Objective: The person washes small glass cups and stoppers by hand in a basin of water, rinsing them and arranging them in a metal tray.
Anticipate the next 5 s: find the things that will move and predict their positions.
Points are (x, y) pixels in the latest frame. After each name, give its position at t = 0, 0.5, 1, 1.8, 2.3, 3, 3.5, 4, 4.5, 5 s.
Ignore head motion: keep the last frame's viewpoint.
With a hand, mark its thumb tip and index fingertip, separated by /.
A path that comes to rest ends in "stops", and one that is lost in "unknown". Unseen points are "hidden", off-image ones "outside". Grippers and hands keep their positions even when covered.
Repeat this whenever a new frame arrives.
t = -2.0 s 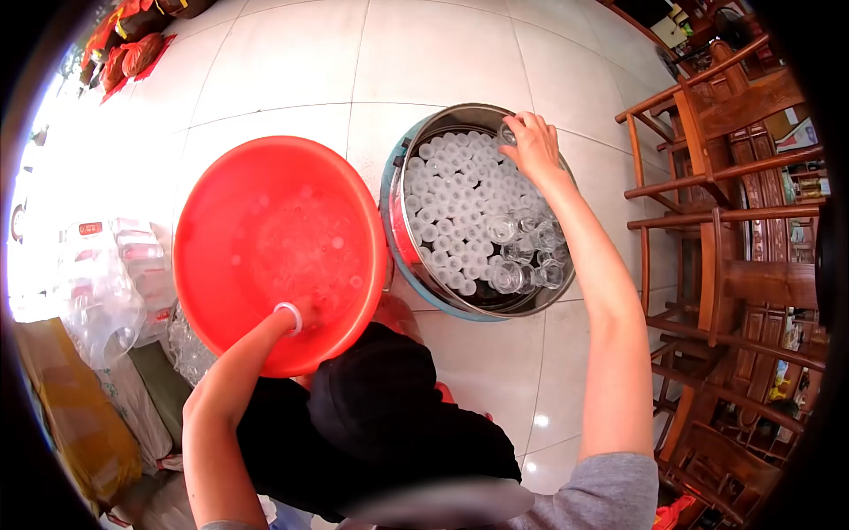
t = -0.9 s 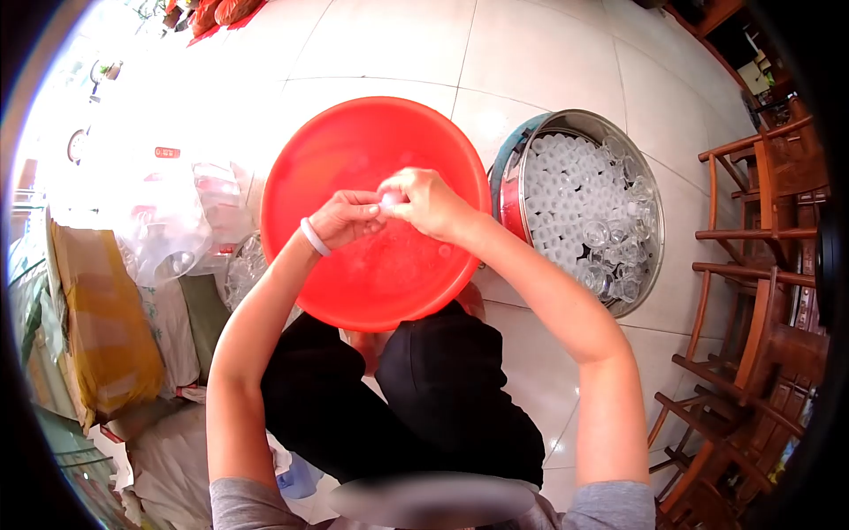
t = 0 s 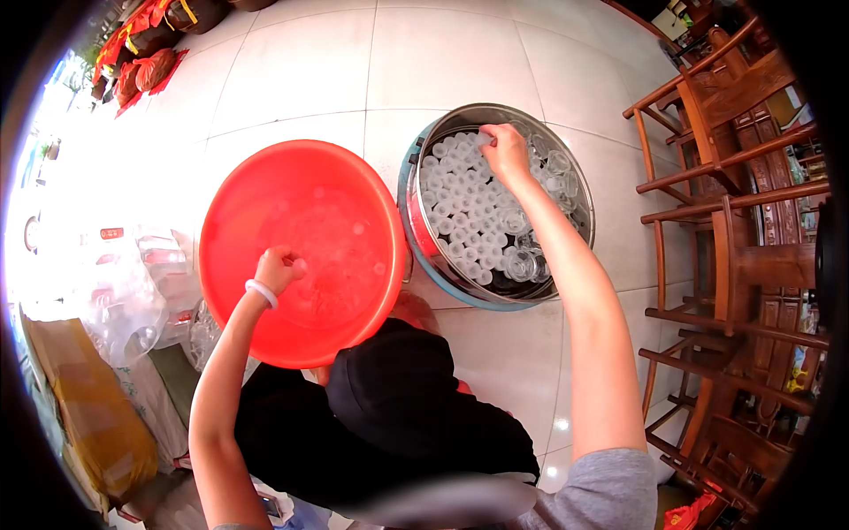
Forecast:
translucent white stopper: (486, 140) (464, 165) hidden hidden hidden hidden (514, 277) (514, 277) hidden hidden
translucent white stopper: (300, 266) (305, 263) (320, 244) hidden hidden hidden hidden (486, 280) (485, 266) hidden
left hand: (301, 266)/(297, 262) (310, 263)/(307, 260) (323, 249)/(316, 242) (441, 243)/(446, 231) (478, 284)/(474, 266) (472, 282)/(473, 272) (474, 277)/(475, 268) (487, 278)/(480, 271) (483, 270)/(476, 260) (454, 267)/(456, 243)
right hand: (485, 148)/(482, 133) (466, 177)/(465, 163) (509, 282)/(503, 270) (491, 270)/(491, 253) (508, 284)/(501, 282) (509, 286)/(505, 286) (543, 274)/(542, 270) (529, 273)/(529, 270) (509, 278)/(510, 261) (487, 287)/(487, 283)

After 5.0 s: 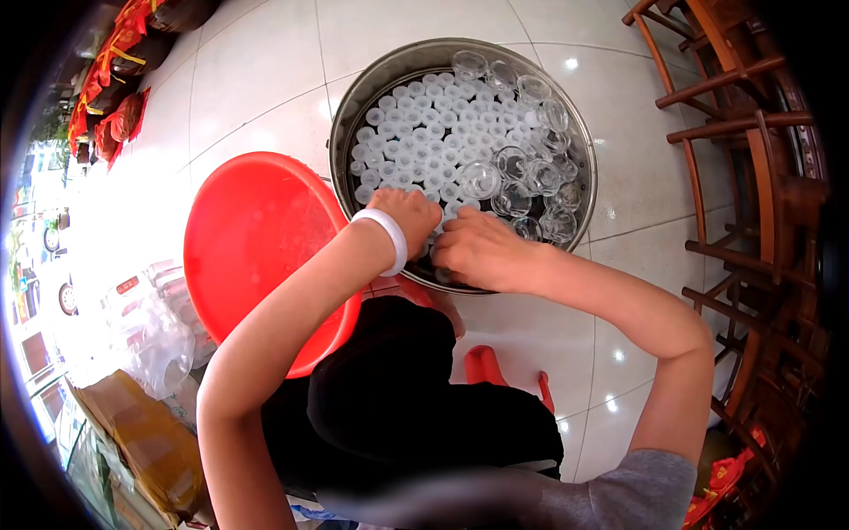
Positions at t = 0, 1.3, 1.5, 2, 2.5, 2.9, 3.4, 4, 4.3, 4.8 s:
left hand: (412, 255)/(411, 225) (269, 253)/(262, 261) (268, 298)/(265, 292) (265, 307)/(262, 300) (219, 290)/(221, 284) (222, 288)/(223, 283) (229, 285)/(232, 283) (211, 284)/(227, 272) (192, 285)/(209, 269) (218, 284)/(220, 279)
right hand: (454, 274)/(453, 268) (427, 257)/(423, 251) (383, 293)/(375, 276) (303, 247)/(306, 236) (252, 269)/(255, 261) (270, 208)/(284, 196) (247, 280)/(252, 274) (220, 294)/(219, 285) (211, 316)/(199, 283) (360, 241)/(344, 212)

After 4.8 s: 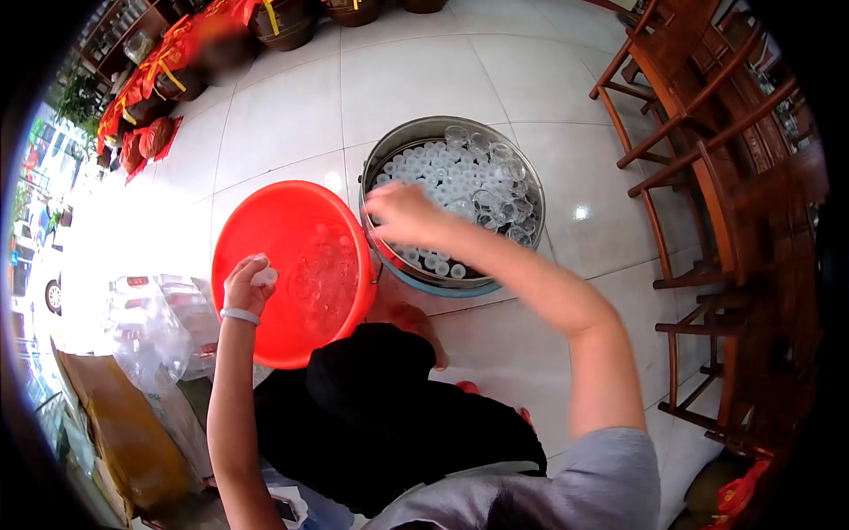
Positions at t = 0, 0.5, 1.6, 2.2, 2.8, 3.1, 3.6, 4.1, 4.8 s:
handful of translucent white stoppers: (264, 277) (291, 290) (301, 285) (298, 293) (296, 297) (298, 297) (299, 286) (303, 284) (294, 288)
translucent white stopper: hidden hidden (306, 264) (448, 192) (456, 209) (458, 217) hidden hidden hidden
translucent white stopper: hidden hidden hidden hidden hidden hidden hidden (318, 278) (453, 214)
left hand: (260, 259)/(260, 257) (295, 272)/(292, 270) (304, 260)/(312, 264) (302, 265)/(307, 272) (301, 270)/(304, 276) (303, 270)/(306, 276) (296, 264)/(306, 266) (303, 271)/(315, 260) (296, 278)/(303, 268)
right hand: (378, 236)/(370, 217) (456, 218)/(451, 195) (314, 271)/(304, 244) (447, 198)/(445, 184) (462, 217)/(456, 206) (466, 217)/(464, 214) (458, 215)/(457, 210) (322, 286)/(319, 272) (458, 216)/(454, 210)

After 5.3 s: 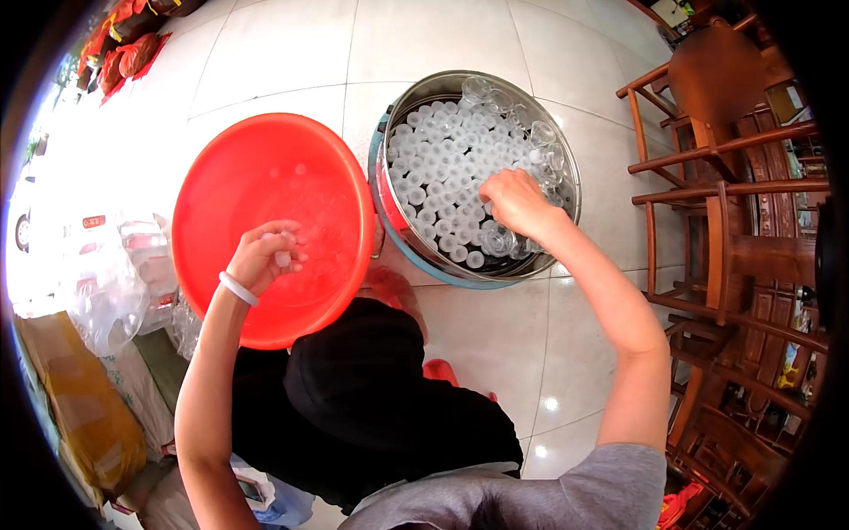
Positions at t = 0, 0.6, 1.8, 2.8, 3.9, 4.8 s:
right hand: (498, 202)/(494, 204) (499, 209)/(490, 202) (497, 207)/(488, 203) (491, 208)/(492, 201) (473, 202)/(480, 195) (474, 224)/(480, 210)

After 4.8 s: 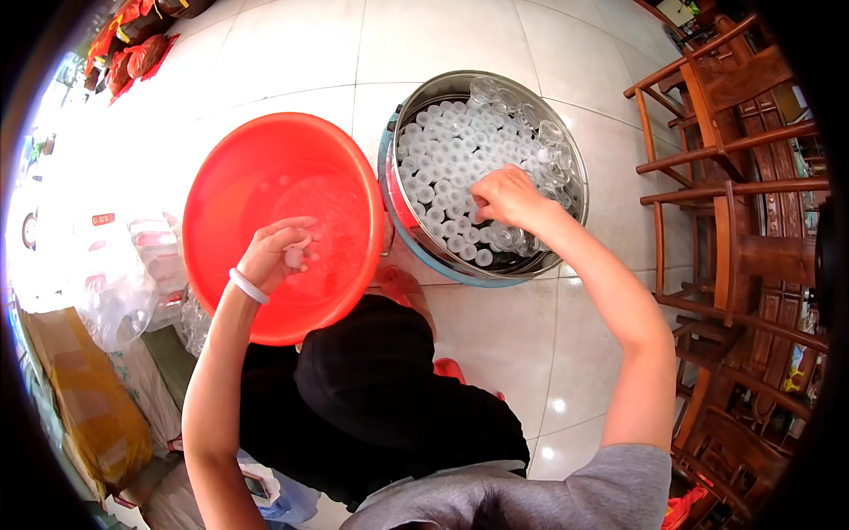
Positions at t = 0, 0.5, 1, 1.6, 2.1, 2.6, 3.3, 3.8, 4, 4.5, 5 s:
translucent white stopper: hidden hidden hidden (312, 241) (463, 236) (523, 248) (514, 257) hidden hidden hidden hidden
left hand: (302, 234)/(314, 223) (303, 234)/(315, 224) (302, 235)/(314, 226) (305, 225)/(318, 245) (299, 230)/(304, 235) stops
right hand: (482, 222)/(488, 209) (489, 232)/(486, 225) (486, 221)/(491, 214) (319, 258)/(312, 229) (467, 249)/(462, 210) (528, 261)/(524, 242) (519, 266)/(531, 255) (492, 241)/(489, 228) (487, 242)/(485, 235) stops

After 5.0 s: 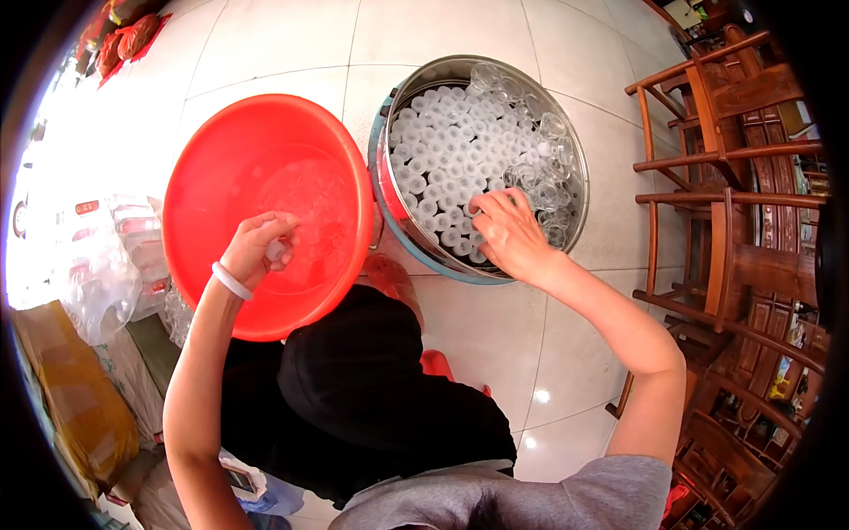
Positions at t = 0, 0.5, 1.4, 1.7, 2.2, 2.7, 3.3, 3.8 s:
handful of translucent white stoppers: (275, 250) (277, 249) hidden hidden (292, 235) (298, 234) (296, 239) (279, 257)
translucent white stopper: hidden hidden (366, 238) (474, 239) (527, 239) (518, 257) (502, 248) (465, 249)
right hand: (487, 236)/(483, 232) (484, 237)/(483, 218) (374, 250)/(369, 228) (479, 254)/(481, 230) (523, 254)/(527, 228) (521, 263)/(517, 244) (506, 260)/(505, 242) (478, 257)/(469, 240)

